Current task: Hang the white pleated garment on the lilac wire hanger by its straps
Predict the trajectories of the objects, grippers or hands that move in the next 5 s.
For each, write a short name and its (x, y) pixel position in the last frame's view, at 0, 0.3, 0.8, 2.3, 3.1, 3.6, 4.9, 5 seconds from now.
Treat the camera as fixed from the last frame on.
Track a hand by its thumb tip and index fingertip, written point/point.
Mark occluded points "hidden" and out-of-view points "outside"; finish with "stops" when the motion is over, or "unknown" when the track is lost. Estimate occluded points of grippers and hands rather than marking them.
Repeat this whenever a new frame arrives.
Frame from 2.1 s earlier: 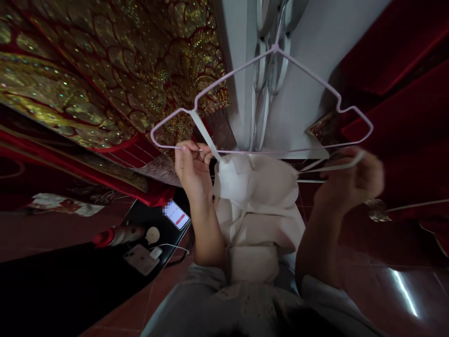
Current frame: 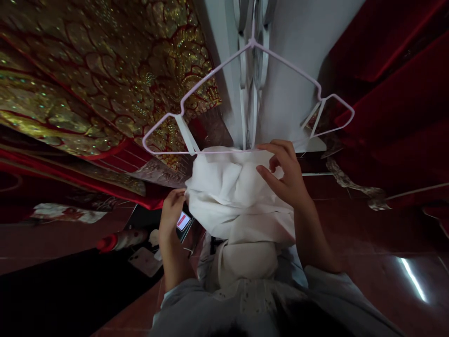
white pleated garment with straps: (242, 200) (242, 201) (239, 200) (253, 200) (243, 198) stops
left hand: (186, 195)/(184, 191) (189, 166)/(179, 157) (108, 145)/(125, 121) (180, 150)/(188, 157) (159, 137)/(143, 125) (147, 132)/(160, 129) (150, 158)/(136, 148) (165, 155)/(152, 144)
right hand: (257, 167)/(255, 150) (257, 167)/(255, 150) (260, 166)/(257, 150) (369, 145)/(387, 128) (281, 151)/(304, 119) (281, 158)/(302, 127) (259, 165)/(259, 149) (257, 165)/(257, 148)

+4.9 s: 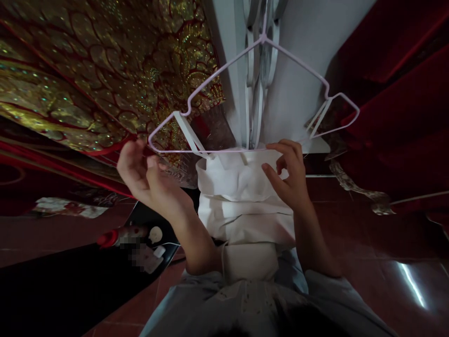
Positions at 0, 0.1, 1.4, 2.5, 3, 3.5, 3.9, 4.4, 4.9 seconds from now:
lilac wire hanger: (257, 99) (254, 99) (249, 101) (267, 102) (269, 100) (260, 98) stops
left hand: (152, 155)/(138, 145) (167, 152)/(154, 141) (188, 144)/(198, 155) (152, 160)/(148, 152) (192, 119)/(180, 123) (172, 132)/(186, 141) (166, 133)/(181, 141) (173, 132)/(184, 142) (189, 148)/(209, 156)
right hand: (263, 165)/(263, 148) (260, 165)/(261, 148) (303, 142)/(305, 137) (299, 149)/(293, 140) (301, 148)/(295, 139) (335, 140)/(349, 129) (313, 120)/(327, 121) (326, 122)/(341, 99) (260, 169)/(260, 149)

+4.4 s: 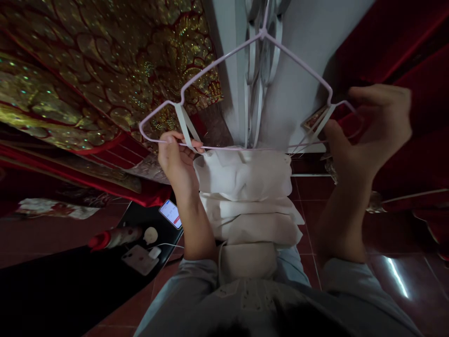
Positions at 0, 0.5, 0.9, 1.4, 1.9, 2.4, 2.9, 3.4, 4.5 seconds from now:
lilac wire hanger: (255, 96) (258, 96) (257, 97) (252, 96) (250, 96) (259, 97) (267, 95) (272, 94) (259, 97)
left hand: (170, 130)/(181, 140) (187, 147)/(208, 155) (107, 146)/(122, 129) (171, 141)/(184, 149) (169, 142)/(182, 154) (182, 143)/(192, 153) (145, 141)/(134, 132) (155, 131)/(143, 123) (170, 125)/(183, 142)
right hand: (327, 123)/(342, 100) (259, 169)/(260, 149) (262, 165)/(262, 147) (275, 162)/(280, 142) (342, 126)/(350, 101) (300, 150)/(310, 130) (318, 144)/(320, 122) (310, 140)/(321, 116) (349, 133)/(360, 127)

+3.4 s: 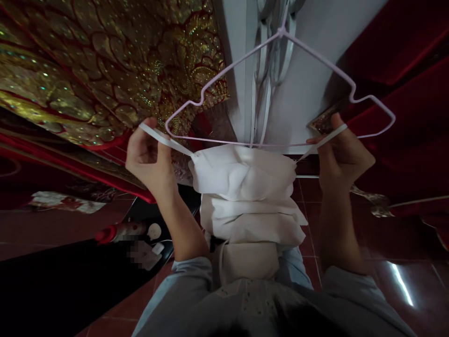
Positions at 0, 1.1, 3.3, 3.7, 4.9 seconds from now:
lilac wire hanger: (281, 94) (267, 96) (267, 97) (263, 96) (275, 99)
left hand: (164, 128)/(152, 121) (178, 123)/(190, 140) (179, 142)/(191, 145) (190, 138)/(199, 151) (163, 149)/(155, 144)
right hand: (318, 141)/(331, 116) (358, 134)/(370, 129) (272, 168)/(271, 151) unknown

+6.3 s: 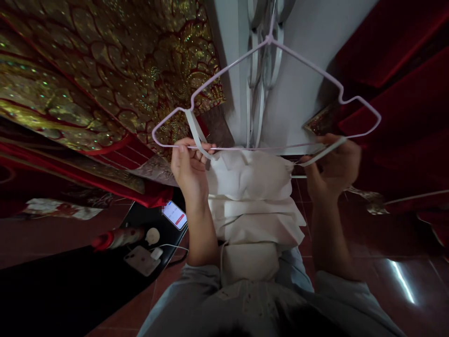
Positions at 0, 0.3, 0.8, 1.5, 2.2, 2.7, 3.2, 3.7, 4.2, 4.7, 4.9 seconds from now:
lilac wire hanger: (268, 99) (264, 99) (265, 100) (263, 100) (261, 99) (257, 100) (257, 99) (265, 99) (265, 99) (265, 98) (271, 97)
left hand: (182, 139)/(194, 145) (178, 137)/(189, 147) (183, 138)/(192, 147) (101, 125)/(156, 114) (175, 145)/(192, 155) (169, 137)/(186, 153) (170, 140)/(189, 153) (180, 151)/(183, 147) (183, 125)/(169, 118) (163, 117)/(156, 108) (176, 135)/(185, 142)
right hand: (301, 159)/(326, 140) (340, 138)/(370, 118) unknown

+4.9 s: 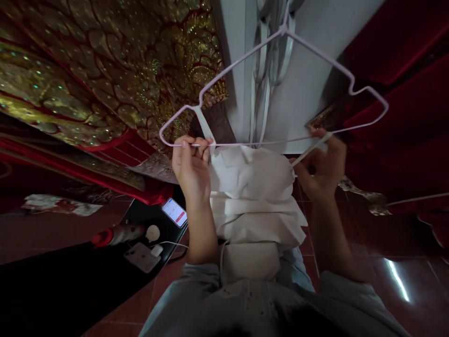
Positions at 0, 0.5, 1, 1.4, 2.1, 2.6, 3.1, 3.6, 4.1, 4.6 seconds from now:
lilac wire hanger: (278, 94) (273, 96) (261, 94) (261, 96) (272, 95) (269, 94) (271, 94) (276, 93) (278, 93) (282, 92)
left hand: (178, 132)/(187, 139) (163, 122)/(176, 135) (160, 126)/(170, 134) (159, 124)/(171, 135) (184, 137)/(191, 143) (137, 133)/(159, 136) (192, 141)/(203, 153) (194, 137)/(201, 155) (193, 136)/(199, 151) (158, 147)/(154, 134)
right hand: (287, 164)/(317, 136) (330, 141)/(369, 107) (379, 139)/(392, 119) (362, 117)/(352, 103) (261, 169)/(259, 147) (266, 160)/(262, 146) (277, 165)/(277, 145) (320, 126)/(320, 107) (350, 147)/(380, 126) (281, 161)/(305, 130)

